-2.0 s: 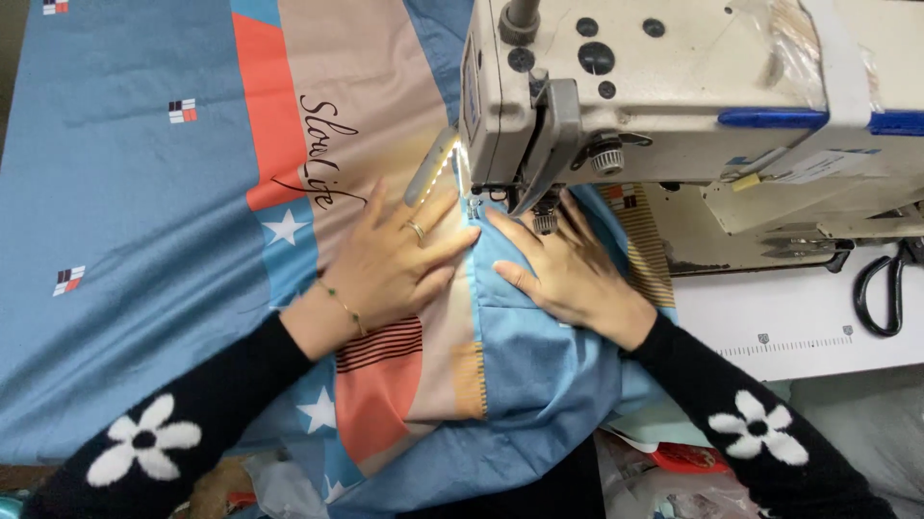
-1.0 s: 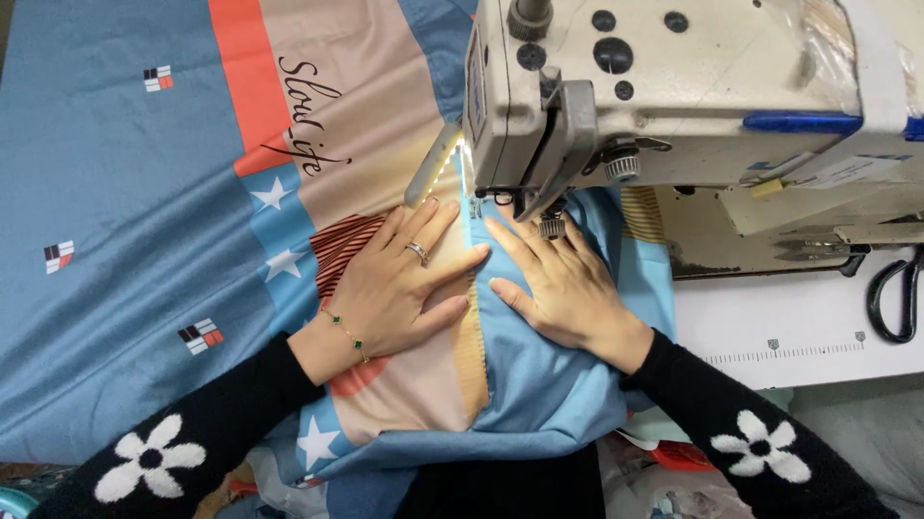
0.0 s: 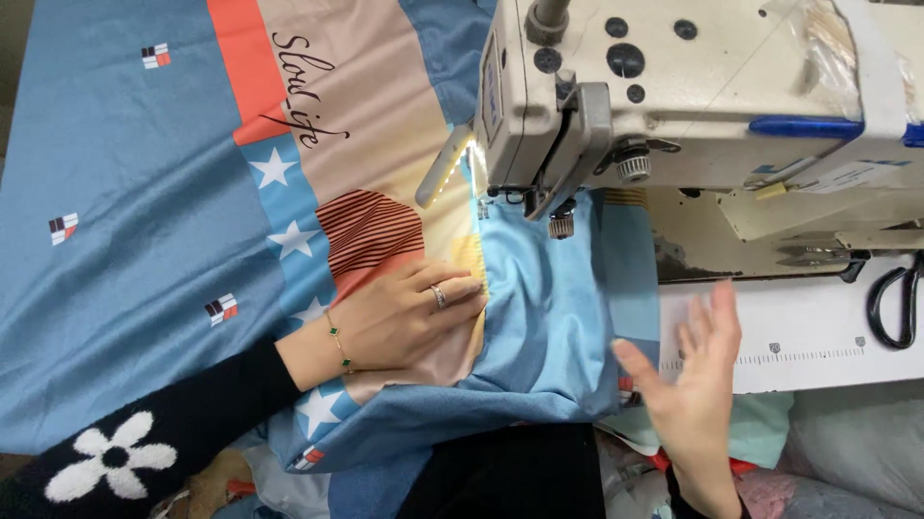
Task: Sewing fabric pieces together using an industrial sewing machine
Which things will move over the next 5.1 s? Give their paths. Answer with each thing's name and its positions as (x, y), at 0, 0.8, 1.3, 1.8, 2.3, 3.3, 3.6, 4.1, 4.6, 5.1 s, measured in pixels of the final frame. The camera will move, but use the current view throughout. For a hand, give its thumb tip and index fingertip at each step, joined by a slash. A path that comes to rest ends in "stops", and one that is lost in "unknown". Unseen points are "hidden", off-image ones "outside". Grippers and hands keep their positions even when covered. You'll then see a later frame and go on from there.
blue patterned fabric cover: (364, 252) (363, 266) (367, 271) (363, 263) (359, 259) (349, 227) (346, 217) (343, 212) (341, 207) (344, 205)
left hand: (459, 321)/(484, 302) (493, 349)/(498, 297) (497, 384)/(532, 358) (456, 396)/(491, 374) (453, 395)/(482, 376) (450, 322)/(476, 310) (453, 293)/(476, 279) (457, 270)/(470, 255) (453, 243)/(468, 226) (466, 248)/(477, 226)
right hand: (621, 348)/(700, 283) (531, 363)/(532, 359) (597, 355)/(633, 299) (521, 379)/(524, 375) (506, 371)/(494, 342) (511, 306)/(494, 275) (517, 281)/(498, 250) (525, 256)/(507, 228) (530, 234)/(538, 205) (519, 242)/(506, 227)

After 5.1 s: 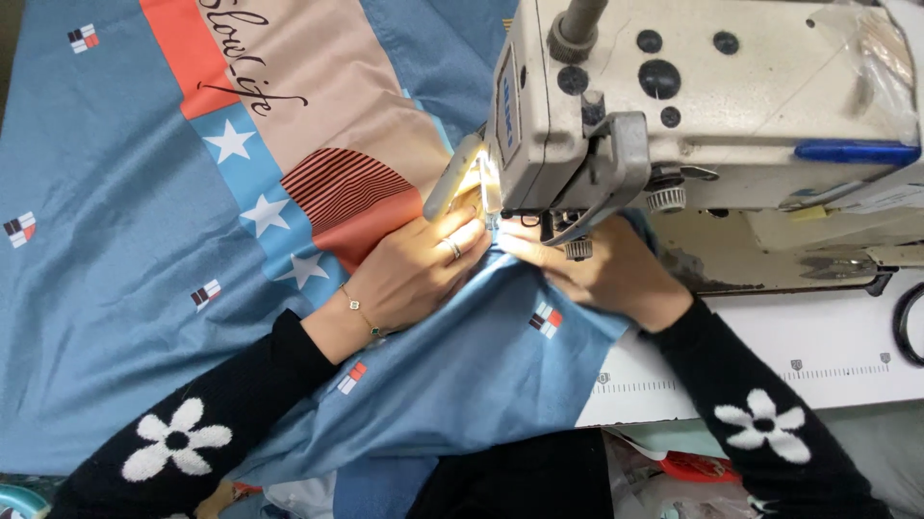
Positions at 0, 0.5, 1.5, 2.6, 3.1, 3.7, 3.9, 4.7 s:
blue patterned fabric cover: (349, 219) (348, 221) (342, 220) (348, 228) (346, 230) (349, 237) (355, 243) (367, 277)
left hand: (476, 265)/(487, 241) (468, 275)/(479, 255) (472, 300)/(475, 282) (475, 282)/(481, 265) (478, 289)/(478, 264) (489, 283)/(488, 249) (492, 276)/(489, 244) (489, 315)/(488, 268)
right hand: (531, 257)/(517, 243) (525, 261)/(509, 252) (525, 268)/(516, 272) (515, 251)/(499, 228) (517, 265)/(494, 258) (502, 246)/(509, 252) (513, 237)/(515, 248) unknown

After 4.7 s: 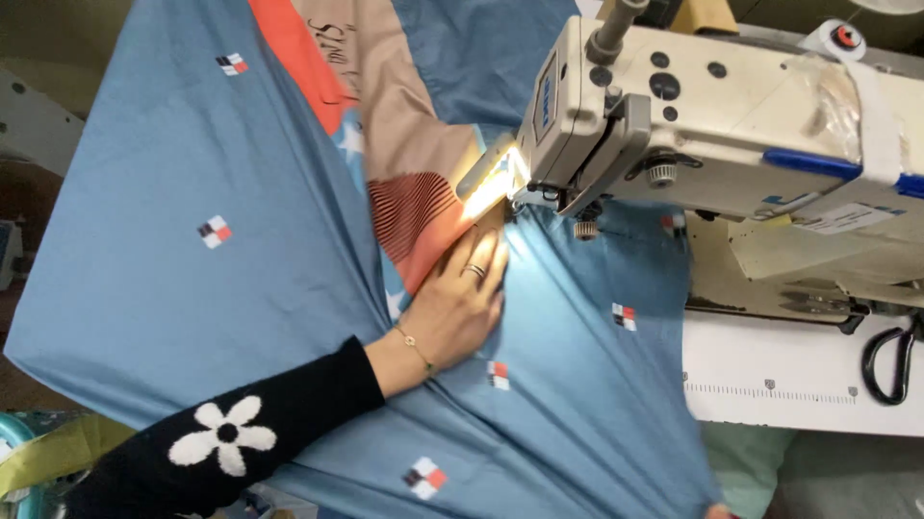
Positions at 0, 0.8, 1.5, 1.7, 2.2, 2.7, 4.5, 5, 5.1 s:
blue patterned fabric cover: (404, 242) (386, 212) (389, 209) (388, 209) (394, 203) (396, 200) (389, 245) (381, 242) (378, 234)
left hand: (503, 292)/(508, 249) (496, 313)/(484, 272) (503, 300)/(504, 254) (505, 292)/(506, 248) (503, 304)/(506, 259) (509, 278)/(509, 242) (515, 375)/(520, 321) (486, 314)/(520, 322) (477, 311)/(505, 313)

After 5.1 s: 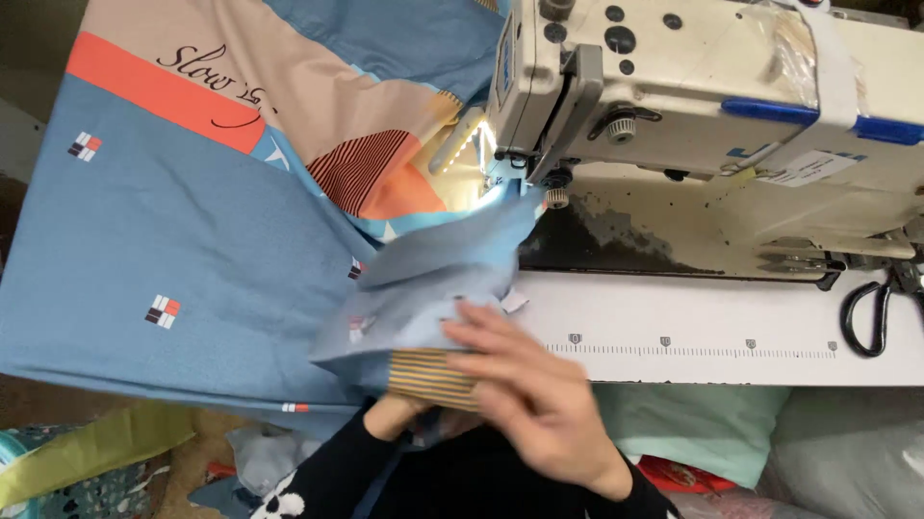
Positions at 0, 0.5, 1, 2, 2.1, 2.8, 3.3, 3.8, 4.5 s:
blue patterned fabric cover: (346, 209) (330, 202) (341, 218) (350, 211) (354, 210) (354, 196) (359, 180) (358, 171) (354, 166)
left hand: (459, 286)/(486, 285) (459, 337)/(471, 308) (500, 404)/(487, 341) (460, 346)/(476, 324) (460, 347)/(476, 324) (468, 290)/(486, 269) (473, 242)/(492, 225) (480, 279)/(490, 236) (471, 285)/(492, 230)
right hand: (491, 393)/(462, 356) (509, 391)/(444, 362) (533, 436)/(558, 420) (483, 355)/(482, 317) (483, 357)/(483, 316) (489, 299)/(487, 258) (506, 252)/(498, 213) (497, 255)/(492, 225) (502, 279)/(501, 226)

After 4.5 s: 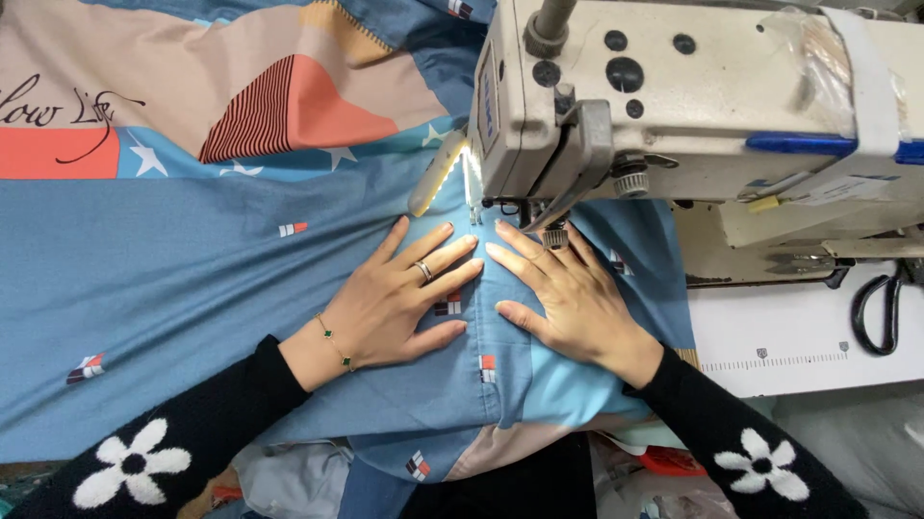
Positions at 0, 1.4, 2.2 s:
blue patterned fabric cover: (321, 205) (311, 184) (309, 186)
left hand: (465, 326)/(483, 264) (460, 304)/(479, 252) (462, 292)/(475, 241)
right hand: (498, 312)/(492, 253) (491, 292)/(487, 247) (496, 275)/(485, 227)

